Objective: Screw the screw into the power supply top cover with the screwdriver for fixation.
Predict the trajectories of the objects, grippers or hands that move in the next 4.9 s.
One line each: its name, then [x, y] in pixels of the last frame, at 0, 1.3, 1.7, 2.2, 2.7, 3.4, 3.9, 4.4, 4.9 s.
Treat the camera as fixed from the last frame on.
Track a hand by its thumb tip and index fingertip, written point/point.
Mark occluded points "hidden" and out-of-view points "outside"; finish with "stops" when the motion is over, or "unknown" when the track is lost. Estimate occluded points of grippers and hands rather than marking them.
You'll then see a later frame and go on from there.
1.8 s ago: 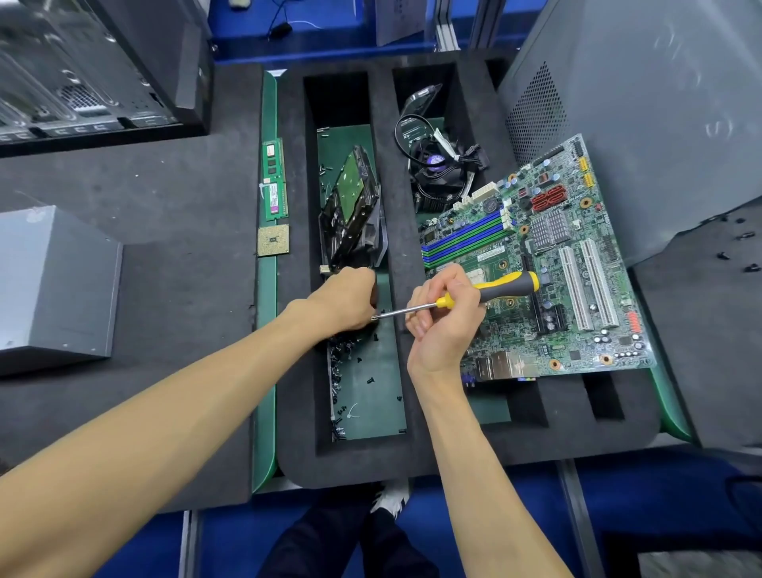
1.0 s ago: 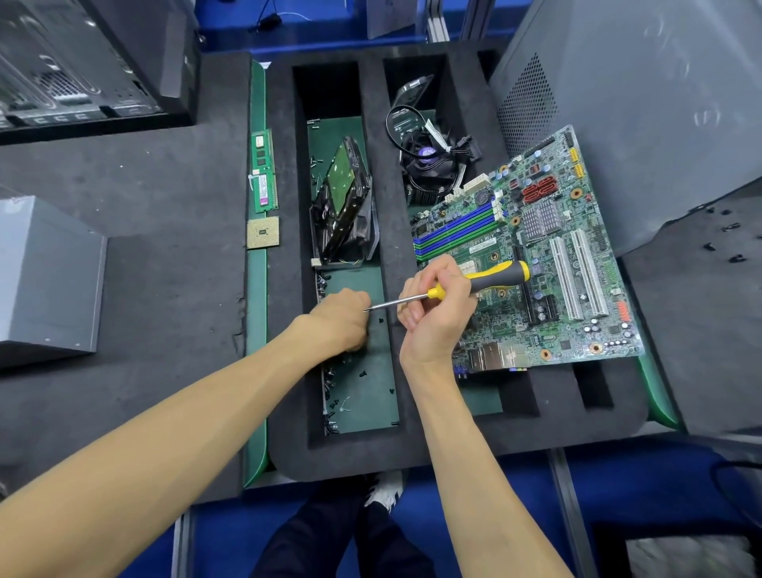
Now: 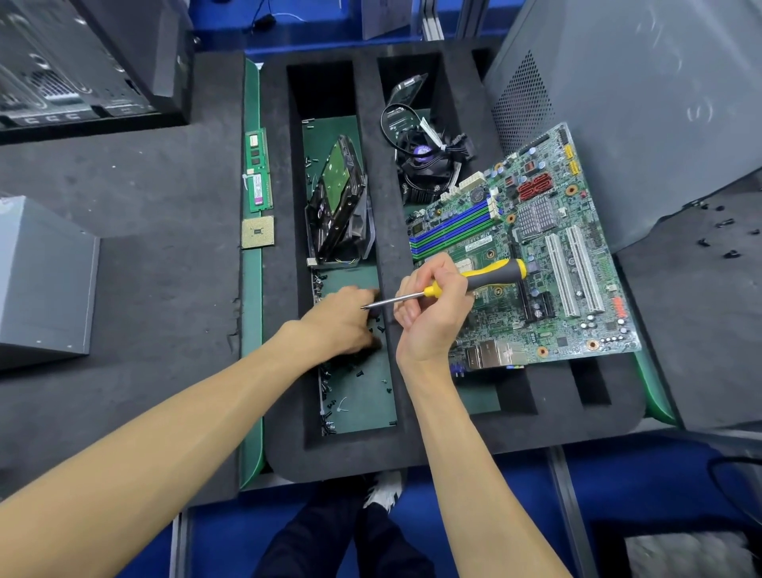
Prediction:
yellow and gray screwdriver: [454, 284] [450, 282] [450, 284] [454, 285] [456, 286] [457, 286] [456, 285] [471, 282] [419, 247]
small black screw: hidden hidden hidden hidden hidden hidden hidden [367, 288] [248, 245]
left hand: [369, 335]/[365, 314] [367, 328]/[368, 325] [368, 316]/[369, 323] [372, 296]/[381, 299] [355, 287]/[378, 294] [360, 324]/[366, 317] [370, 326]/[369, 323] [360, 297]/[366, 287] [231, 255]/[266, 228]
right hand: [427, 271]/[418, 292] [424, 270]/[417, 291] [425, 271]/[418, 291] [430, 271]/[420, 291] [431, 272]/[423, 290] [433, 270]/[424, 290] [432, 269]/[423, 290] [459, 263]/[443, 283] [408, 222]/[383, 248]

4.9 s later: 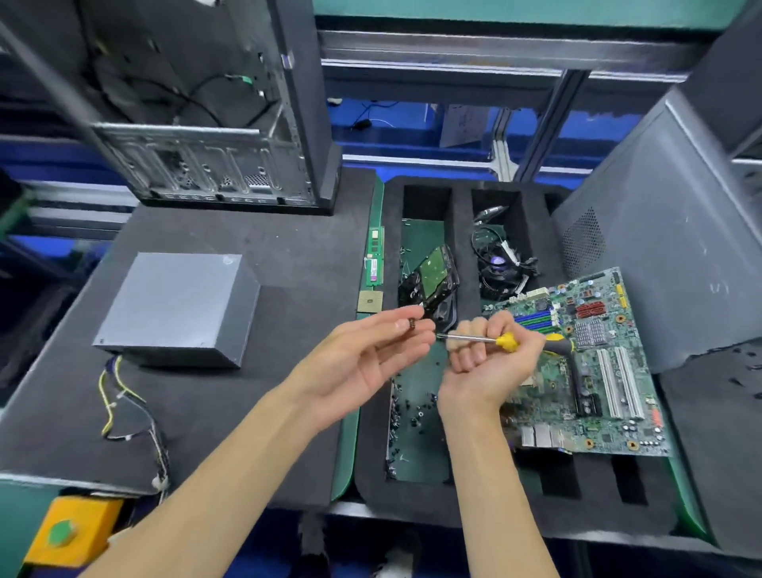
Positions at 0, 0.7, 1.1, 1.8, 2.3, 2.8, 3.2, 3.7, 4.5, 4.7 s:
yellow and gray screwdriver: [512, 342] [243, 272] [232, 270] [248, 265] [191, 265] [186, 273] [176, 273] [184, 272] [167, 275] [143, 279]
small black screw: [413, 323] hidden hidden hidden [125, 323] [130, 332] [124, 317] [130, 315] [134, 321] [132, 327]
left hand: [406, 328]/[423, 314] [132, 287]/[146, 283] [98, 287]/[115, 289] [137, 274]/[145, 279] [126, 328]/[125, 318] [126, 336]/[121, 329] [124, 328]/[119, 312] [128, 326]/[130, 309] [135, 327]/[133, 307] [133, 333]/[128, 310]
right hand: [503, 323]/[490, 339] [239, 260]/[216, 285] [225, 244]/[207, 257] [250, 242]/[215, 264] [188, 243]/[163, 278] [175, 255]/[162, 293] [171, 252]/[146, 290] [176, 256]/[155, 290] [152, 260]/[144, 297] [121, 267]/[128, 305]

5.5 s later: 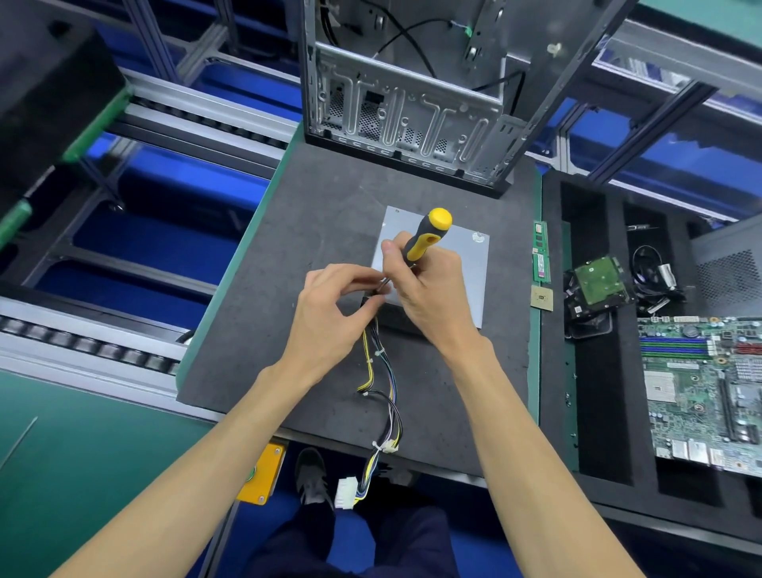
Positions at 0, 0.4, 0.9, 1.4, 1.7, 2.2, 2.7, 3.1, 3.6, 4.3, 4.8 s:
yellow and gray screwdriver: [416, 248] [396, 246] [405, 244] [392, 245] [400, 249] [402, 247] [387, 250] [392, 248] [396, 248] [394, 245] [391, 242]
left hand: [380, 299]/[381, 278] [351, 224]/[361, 214] [412, 238]/[420, 202] [429, 243]/[397, 213] [412, 238]/[437, 204] [421, 238]/[432, 221] [406, 232]/[420, 229] [420, 222]/[418, 217] [412, 229]/[419, 229] [433, 230]/[402, 211] [426, 225]/[395, 211]
right hand: [387, 238]/[400, 275] [365, 239]/[377, 280] [380, 259]/[381, 281] [382, 272]/[366, 264] [385, 273]/[373, 266] [382, 276]/[372, 268] [375, 278]/[371, 275] [374, 281]/[371, 276] [372, 280]/[372, 276] [371, 276]/[368, 268] [374, 274]/[370, 264]

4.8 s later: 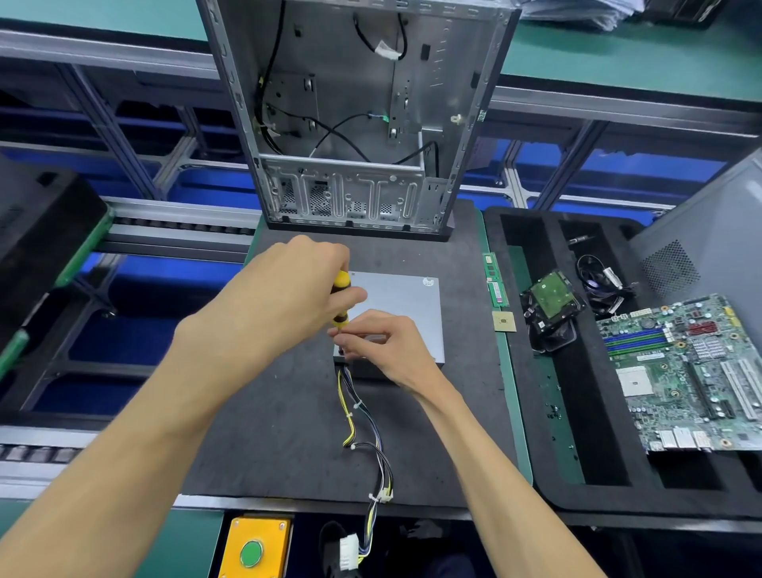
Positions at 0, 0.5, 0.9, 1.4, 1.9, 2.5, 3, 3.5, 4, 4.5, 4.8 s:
left hand: [361, 289]/[334, 283] [349, 289]/[339, 286] [349, 285]/[342, 286] [347, 297]/[356, 297] [367, 285]/[339, 276] [340, 298]/[353, 306] [375, 304]/[355, 286] [353, 290]/[349, 295] [366, 283]/[328, 292] [369, 296]/[321, 298] [357, 298]/[357, 285]

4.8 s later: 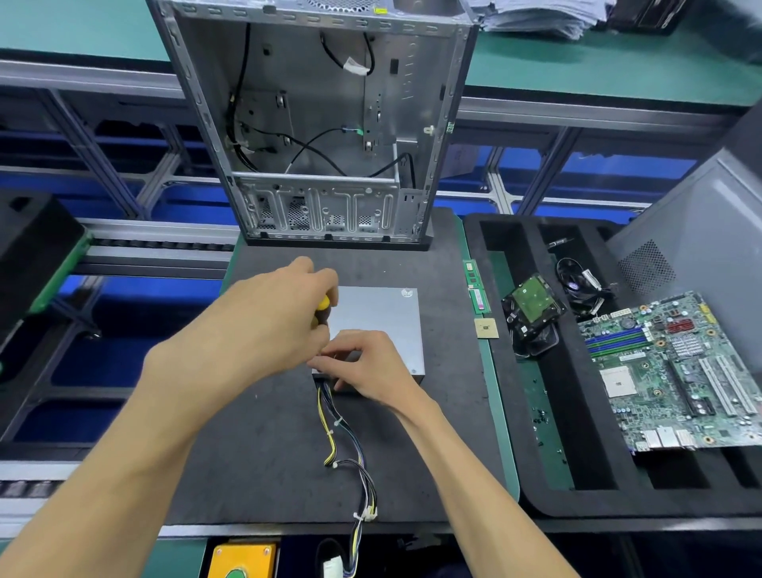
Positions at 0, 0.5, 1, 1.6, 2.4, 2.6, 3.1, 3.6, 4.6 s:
yellow and gray screwdriver: [320, 323] [319, 328] [320, 327] [317, 325] [312, 336] [311, 328] stops
left hand: [328, 315]/[327, 302] [330, 320]/[322, 318] [332, 315]/[334, 317] [319, 317]/[327, 312] [322, 309]/[315, 314] [327, 310]/[289, 314] [332, 302]/[300, 314] [334, 299]/[293, 311] [321, 310]/[309, 311]

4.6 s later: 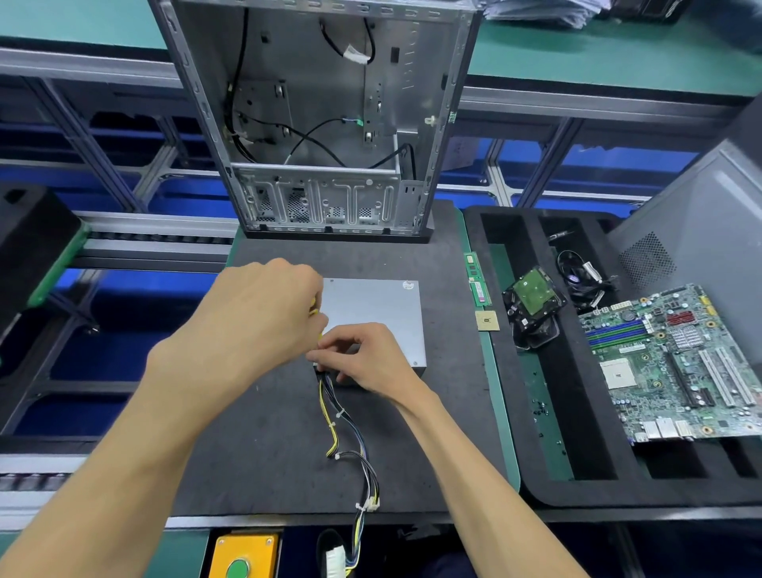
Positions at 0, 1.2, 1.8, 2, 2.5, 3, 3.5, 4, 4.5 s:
left hand: [323, 302]/[311, 303] [329, 299]/[303, 311] [342, 293]/[300, 306] [355, 292]/[302, 306] [340, 299]/[318, 301] [346, 292]/[299, 308] [347, 288]/[320, 304] [343, 309]/[305, 307] [339, 308]/[325, 306]

